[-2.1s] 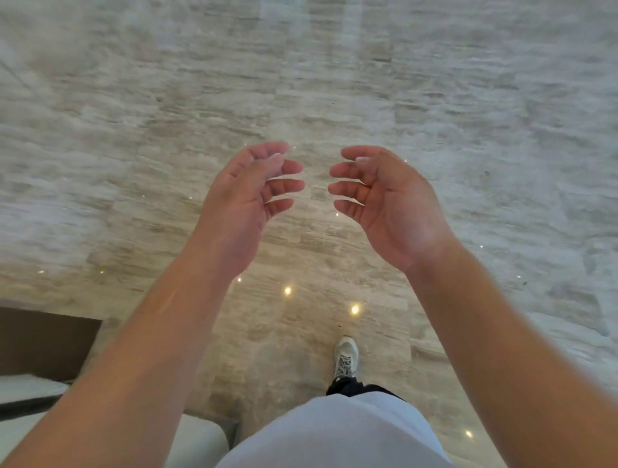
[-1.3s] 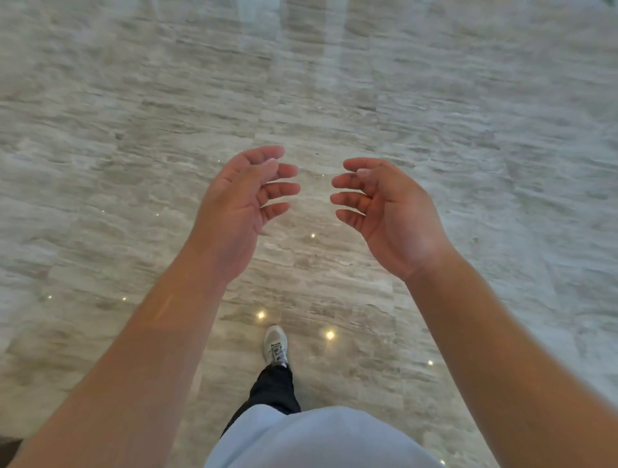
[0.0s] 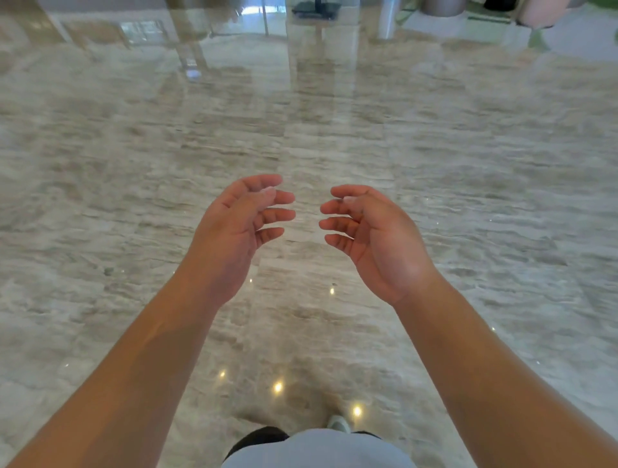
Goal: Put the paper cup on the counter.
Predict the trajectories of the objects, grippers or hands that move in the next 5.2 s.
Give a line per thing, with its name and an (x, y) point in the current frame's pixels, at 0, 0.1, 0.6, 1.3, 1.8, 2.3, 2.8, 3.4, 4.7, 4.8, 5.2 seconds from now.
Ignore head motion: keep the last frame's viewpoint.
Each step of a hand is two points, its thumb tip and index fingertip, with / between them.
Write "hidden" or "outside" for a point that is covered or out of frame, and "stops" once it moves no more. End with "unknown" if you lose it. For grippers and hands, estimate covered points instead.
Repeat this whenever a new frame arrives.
left hand: (269, 191)/(280, 179) (261, 165)/(271, 154) (193, 79)/(200, 76) (181, 25)/(187, 23) outside outside outside outside outside stops
right hand: (344, 203)/(330, 192) (333, 176)/(321, 168) (240, 89)/(234, 87) (212, 29)/(209, 29) outside outside outside outside outside outside outside

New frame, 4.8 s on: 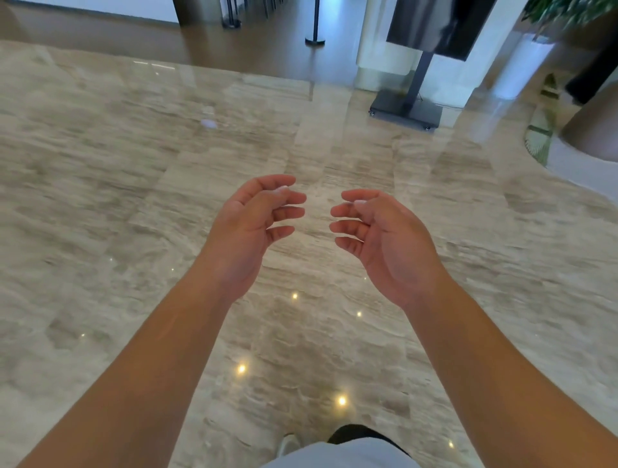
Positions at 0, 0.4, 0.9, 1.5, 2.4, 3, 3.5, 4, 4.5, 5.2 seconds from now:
left hand: (283, 191)/(293, 179) (285, 117)/(291, 114) (319, 37)/(322, 38) (287, 13)/(290, 14) outside outside outside outside outside outside
right hand: (355, 207)/(341, 197) (342, 126)/(333, 122) (354, 48)/(348, 45) (315, 22)/(311, 19) outside outside outside outside outside outside

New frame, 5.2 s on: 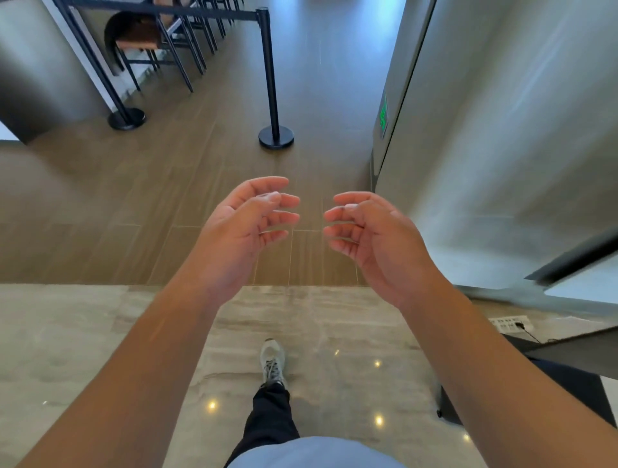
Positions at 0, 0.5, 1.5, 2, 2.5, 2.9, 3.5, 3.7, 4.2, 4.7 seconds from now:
left hand: (275, 197)/(288, 184) (230, 59)/(240, 57) outside outside outside outside outside outside outside outside
right hand: (345, 212)/(334, 201) (282, 73)/(275, 68) outside outside outside outside outside outside outside outside

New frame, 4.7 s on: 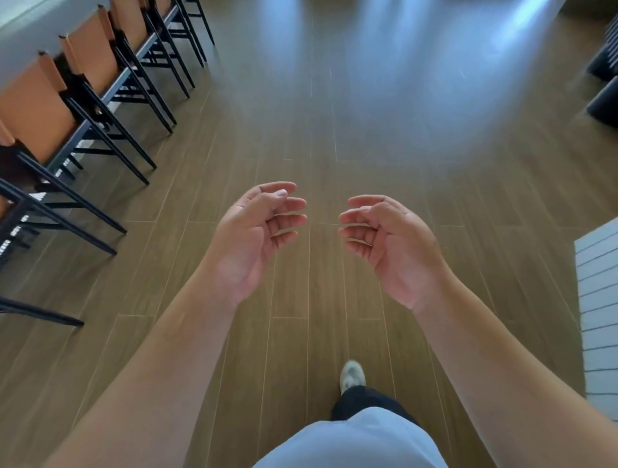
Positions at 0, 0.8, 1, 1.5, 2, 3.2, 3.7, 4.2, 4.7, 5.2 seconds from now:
left hand: (281, 195)/(294, 187) (292, 19)/(300, 15) (283, 15)/(289, 10) outside outside outside outside outside outside outside
right hand: (362, 216)/(349, 204) (333, 24)/(325, 20) (319, 17)/(313, 12) outside outside outside outside outside outside outside

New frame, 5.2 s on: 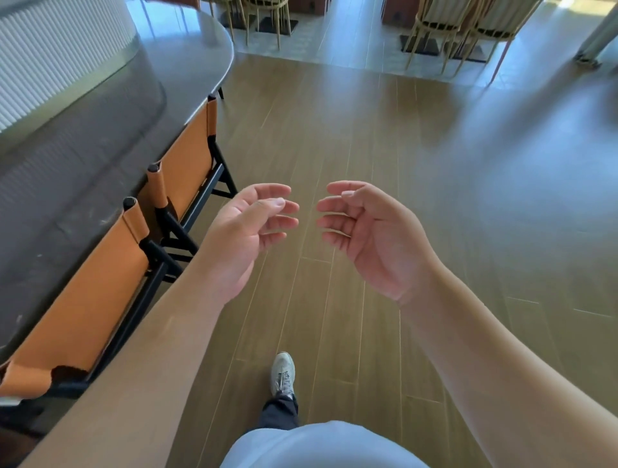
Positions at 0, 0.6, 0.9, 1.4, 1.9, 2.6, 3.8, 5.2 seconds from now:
left hand: (279, 199)/(288, 190) (259, 47)/(266, 44) (275, 15)/(281, 16) outside outside outside outside outside
right hand: (345, 202)/(328, 190) (304, 45)/(297, 40) (305, 31)/(298, 25) outside outside outside outside outside

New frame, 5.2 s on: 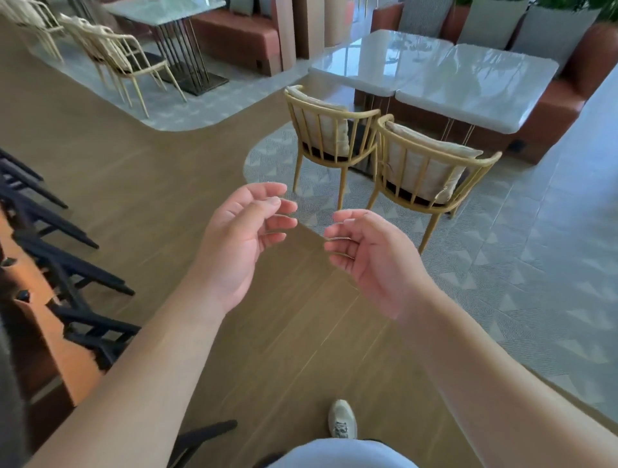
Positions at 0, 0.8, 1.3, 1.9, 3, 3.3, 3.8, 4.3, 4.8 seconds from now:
left hand: (273, 203)/(285, 191) (207, 94)/(214, 90) (155, 50)/(162, 46) (170, 10)/(175, 9) outside outside outside outside outside
right hand: (344, 228)/(331, 217) (254, 101)/(249, 100) (195, 49)/(192, 49) (196, 19)/(193, 19) outside outside outside outside outside

